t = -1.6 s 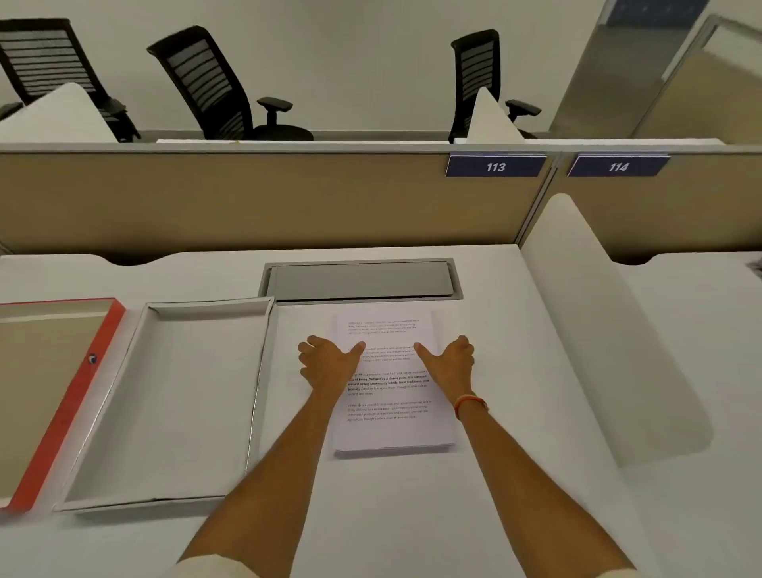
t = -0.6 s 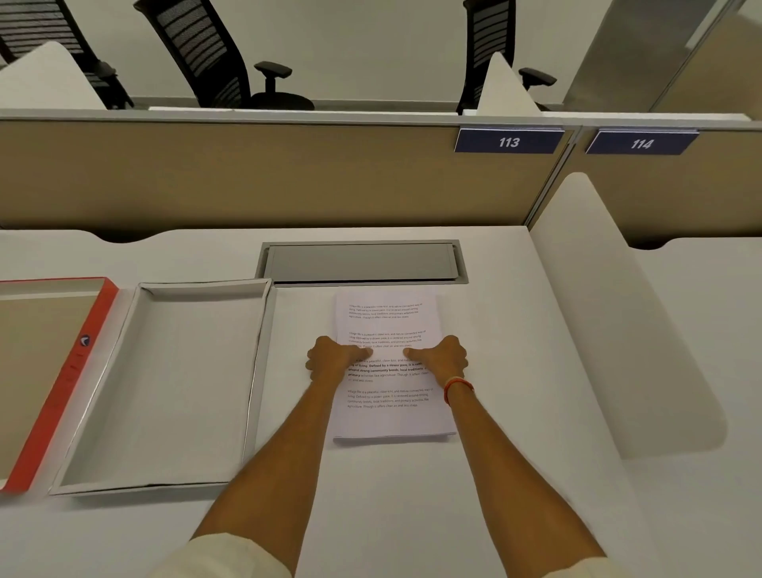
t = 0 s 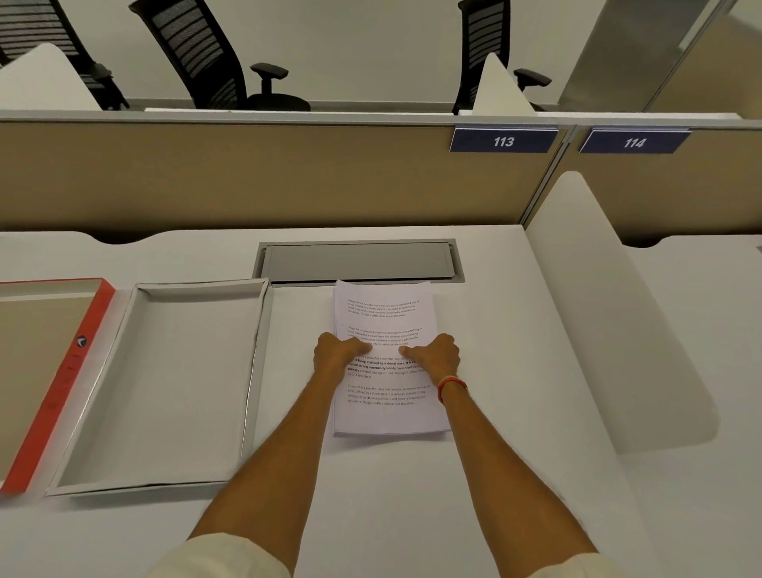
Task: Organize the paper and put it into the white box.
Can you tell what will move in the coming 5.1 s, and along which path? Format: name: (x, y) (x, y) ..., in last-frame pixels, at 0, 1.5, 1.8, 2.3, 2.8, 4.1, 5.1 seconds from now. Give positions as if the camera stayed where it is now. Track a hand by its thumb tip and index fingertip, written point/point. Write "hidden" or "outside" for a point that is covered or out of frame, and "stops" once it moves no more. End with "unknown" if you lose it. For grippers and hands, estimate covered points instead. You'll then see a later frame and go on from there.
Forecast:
stack of printed paper: (388, 358) (410, 321) (411, 322) (406, 309) (396, 305) (281, 330) (166, 356)
left hand: (371, 347)/(350, 343) (391, 315)/(369, 289) (387, 320)/(363, 288) (377, 307)/(359, 284) (367, 289)/(345, 276) (252, 307)/(236, 298) (148, 336)/(140, 325)
right hand: (401, 348)/(429, 346) (435, 315)/(454, 295) (429, 322)/(453, 294) (434, 305)/(450, 286) (424, 292)/(443, 280) (305, 305)/(329, 303) (195, 336)/(220, 331)

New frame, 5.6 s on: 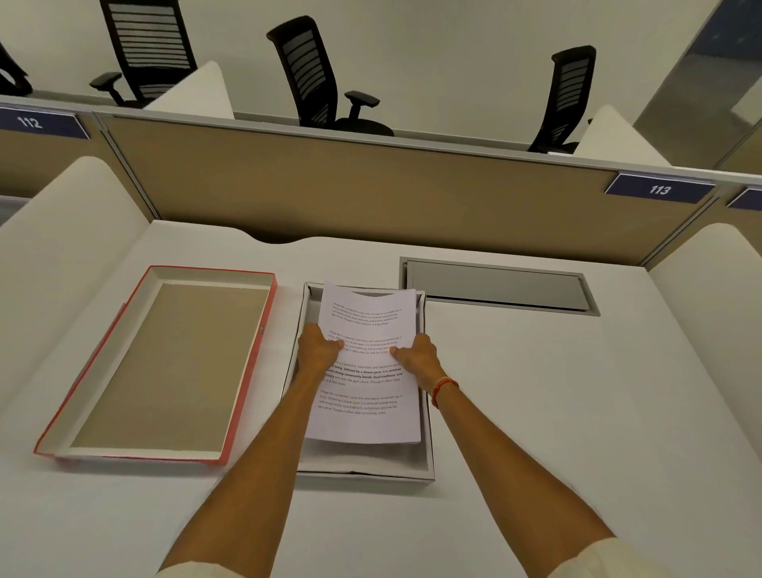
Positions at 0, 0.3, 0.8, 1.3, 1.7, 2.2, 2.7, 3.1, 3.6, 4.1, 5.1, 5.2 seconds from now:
left hand: (344, 343)/(334, 332) (340, 345)/(329, 336) (338, 347)/(330, 339) (336, 355)/(328, 345) (335, 357)/(334, 348) (335, 354)/(331, 347) (335, 358)/(329, 350) (347, 393)/(334, 399) (342, 408)/(349, 409) (357, 410)/(359, 408) (366, 428)/(361, 425) (366, 429)/(361, 425)
right hand: (391, 349)/(402, 343) (392, 354)/(397, 349) (397, 356)/(400, 354) (399, 359)/(402, 356) (408, 360)/(412, 357) (408, 368)/(413, 358) (411, 357)/(414, 350) (388, 310)/(385, 303) (371, 301)/(369, 302) (370, 303)/(365, 301) (365, 311)/(358, 306) (365, 313)/(358, 306)

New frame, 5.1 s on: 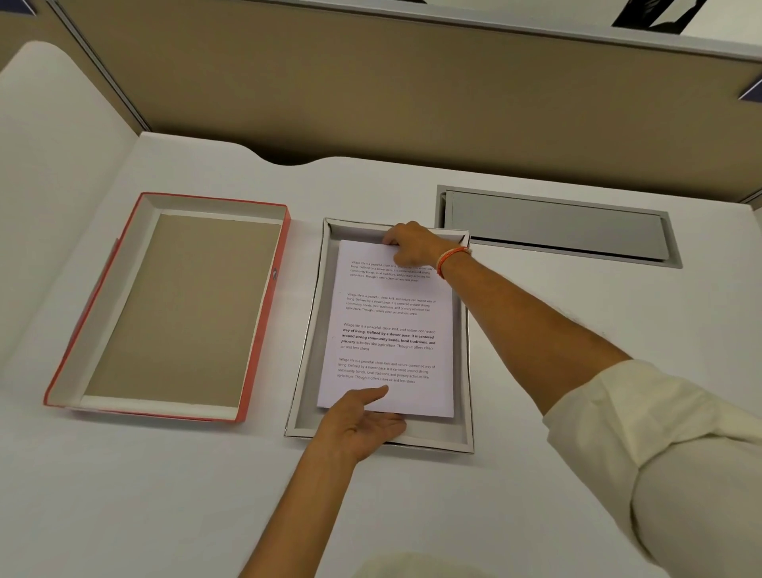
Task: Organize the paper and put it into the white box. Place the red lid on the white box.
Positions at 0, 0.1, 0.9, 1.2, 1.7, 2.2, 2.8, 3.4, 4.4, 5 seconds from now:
red box lid: (181, 305) (181, 305) (181, 305) (181, 305) (181, 305) (181, 305) (188, 311) (175, 308) (172, 311) (203, 319)
left hand: (396, 399)/(390, 394) (395, 400)/(390, 393) (409, 407)/(400, 402) (384, 381)/(379, 371) (197, 286)/(184, 267) (116, 328)/(89, 306) (100, 334)/(87, 327) (64, 314)/(62, 312) (87, 288)/(62, 250) (160, 293)/(114, 259)
right hand: (395, 256)/(386, 248) (394, 257)/(386, 248) (400, 255)/(388, 243) (401, 253)/(395, 228) (343, 286)/(345, 262) (262, 338)/(280, 310) (235, 366)/(259, 339) (251, 369)/(258, 341) (111, 186)/(146, 224) (148, 218)/(168, 208)

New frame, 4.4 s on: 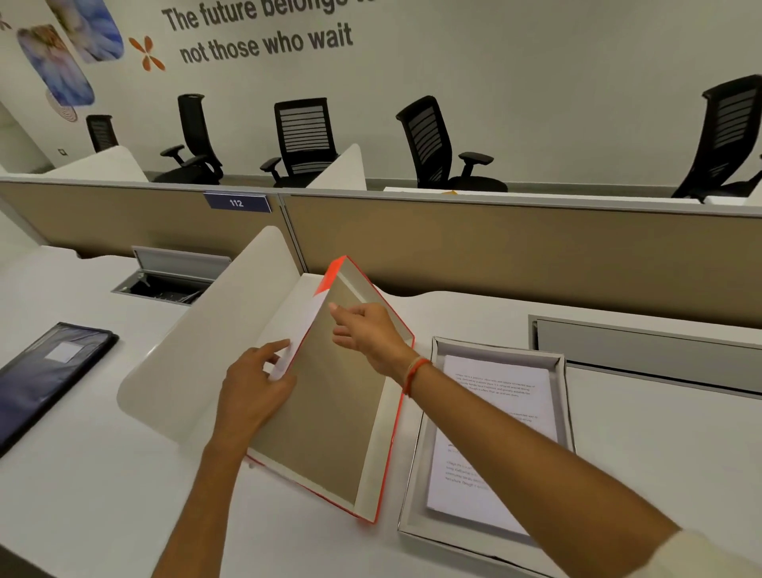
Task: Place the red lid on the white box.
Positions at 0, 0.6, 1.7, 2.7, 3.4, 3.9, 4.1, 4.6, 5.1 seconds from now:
red box lid: (333, 393) (355, 403) (413, 394) (496, 438) (499, 441) (492, 445) stops
left hand: (296, 368)/(286, 343) (347, 372)/(319, 349) (379, 369)/(412, 399) (433, 391)/(420, 387) (443, 393)/(423, 389) (439, 399)/(420, 395) (442, 396)/(420, 384) (461, 395)/(439, 363) (465, 399)/(446, 367)
right hand: (329, 306)/(335, 330) (342, 325)/(348, 321) (462, 307)/(450, 308) (590, 392)/(599, 389) (584, 414)/(582, 408) (573, 420)/(575, 413) (563, 417)/(585, 398) (544, 415)/(571, 386) (536, 416)/(569, 388)

